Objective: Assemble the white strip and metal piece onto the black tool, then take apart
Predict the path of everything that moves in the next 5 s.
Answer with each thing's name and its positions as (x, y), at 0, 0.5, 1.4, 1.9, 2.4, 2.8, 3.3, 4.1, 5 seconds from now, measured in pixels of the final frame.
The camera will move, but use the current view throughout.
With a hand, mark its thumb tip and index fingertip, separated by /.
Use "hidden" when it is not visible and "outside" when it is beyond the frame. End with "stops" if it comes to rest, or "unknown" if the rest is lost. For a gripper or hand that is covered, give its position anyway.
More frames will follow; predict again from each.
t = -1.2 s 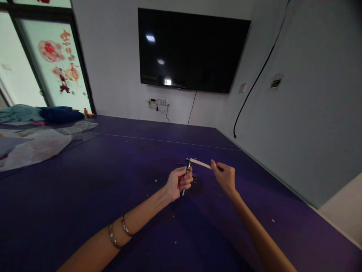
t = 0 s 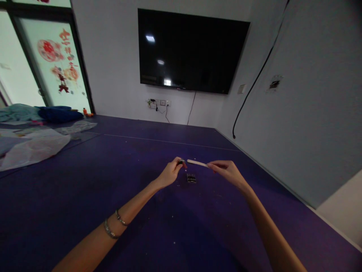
black and silver razor handle: (180, 165) (179, 168) (180, 169) (180, 170) (181, 169) (181, 170) (180, 173) stops
white strip: (201, 164) (195, 166) (197, 168) (197, 168) (200, 168) (201, 156) (189, 166) (187, 174) (190, 173)
right hand: (210, 165)/(208, 167) (206, 169)/(202, 167) (209, 169)/(204, 168) (210, 170)/(206, 168) (212, 170)/(207, 168) (213, 165)/(208, 160) (190, 179)/(188, 179) (188, 187)/(188, 188) (189, 186)/(189, 186)

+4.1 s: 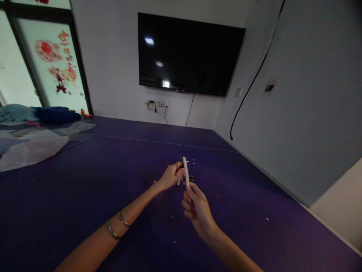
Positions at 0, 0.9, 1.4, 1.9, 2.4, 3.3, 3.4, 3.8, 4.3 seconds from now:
black and silver razor handle: (180, 176) (179, 174) (180, 174) (180, 174) (178, 175) (177, 184) stops
white strip: (187, 175) (189, 173) (190, 171) (189, 175) (200, 156) (189, 169) stops
left hand: (183, 169)/(184, 172) (182, 166)/(183, 168) (184, 167)/(184, 168) (184, 167)/(184, 169) (181, 168)/(181, 171) (182, 180)/(181, 181) stops
right hand: (187, 187)/(187, 188) (189, 186)/(188, 186) (189, 185)/(189, 186) (189, 187)/(189, 187) (199, 161)/(196, 163) (192, 169)/(193, 172) stops

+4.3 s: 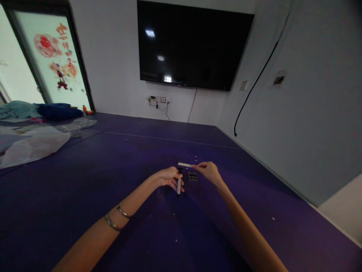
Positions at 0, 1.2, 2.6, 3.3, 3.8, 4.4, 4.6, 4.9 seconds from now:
black and silver razor handle: (179, 182) (180, 182) (179, 165) (179, 166) stops
white strip: (191, 166) (194, 166) (188, 190) stops
left hand: (184, 178)/(182, 178) (185, 177)/(183, 177) (184, 160)/(185, 159) (185, 161)/(185, 161) (185, 162)/(184, 162) stops
right hand: (193, 166)/(195, 170) (198, 166)/(199, 169) (188, 186)/(190, 189) (190, 178)/(193, 182) (194, 175)/(192, 174) (194, 176)/(192, 175) (194, 172)/(193, 172) (197, 169)/(193, 167)

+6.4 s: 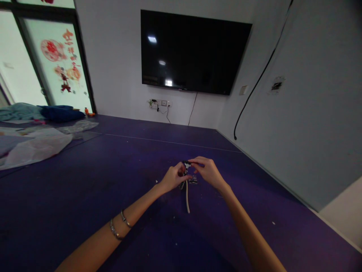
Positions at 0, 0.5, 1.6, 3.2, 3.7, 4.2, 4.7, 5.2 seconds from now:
black and silver razor handle: (184, 177) (184, 177) (184, 178) (181, 171) (179, 185) (181, 188) stops
razor blade cartridge: (187, 162) (186, 163) (185, 164) (183, 158) (181, 175) stops
left hand: (191, 177)/(184, 174) (191, 177)/(183, 173) (191, 177)/(184, 180) (177, 157)/(175, 162) (171, 156)/(170, 158) (170, 157)/(171, 158) (169, 164)/(169, 164) (176, 165)/(176, 162)
right hand: (192, 164)/(187, 163) (192, 164)/(187, 163) (191, 165)/(187, 165) (183, 174)/(186, 183) (182, 186)/(184, 191) (189, 177)/(192, 184) (206, 179)/(208, 185) (206, 179)/(208, 185)

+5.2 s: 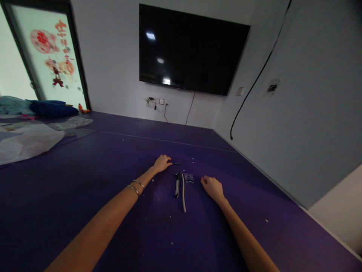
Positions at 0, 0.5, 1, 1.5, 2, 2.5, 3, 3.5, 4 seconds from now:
dark razor blade cartridge: (176, 164) (177, 163) (177, 161) (183, 169) (189, 172) (190, 173) (190, 174) stops
left hand: (172, 164)/(172, 161) (175, 163)/(176, 164) (175, 159)/(175, 163) (180, 166)/(180, 172) (185, 171)/(186, 175) (186, 173)/(187, 171) (188, 182)/(188, 176) stops
right hand: (202, 179)/(204, 185) (202, 179)/(204, 184) (202, 179)/(204, 184) (201, 176)/(202, 179) (193, 173)/(191, 172) (194, 174)/(192, 172) (193, 175)/(191, 175) stops

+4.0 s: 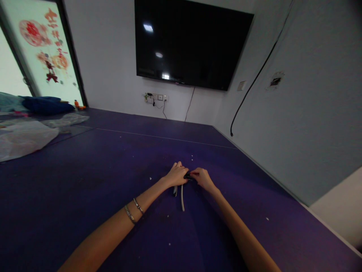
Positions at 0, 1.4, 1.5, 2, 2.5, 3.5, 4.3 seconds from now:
black and silver razor handle: (175, 190) (176, 181) (177, 180) (179, 170) (183, 173) (231, 192) (230, 190)
white strip: (182, 193) (182, 193) (182, 193) (182, 193) (182, 193) (182, 193) (198, 182)
razor blade cartridge: hidden (176, 171) (176, 171) (179, 159) (184, 159) (225, 178) (224, 178)
left hand: (188, 180)/(187, 176) (180, 190)/(176, 189) (179, 190)/(176, 189) (179, 177)/(175, 180) (184, 179)/(180, 181) (185, 192)/(180, 193) (195, 189)/(191, 190)
right hand: (192, 174)/(189, 175) (193, 167)/(190, 169) (192, 168)/(190, 170) (184, 169)/(184, 168) (184, 171)/(185, 170) (230, 188)/(231, 193) (202, 179)/(201, 175)

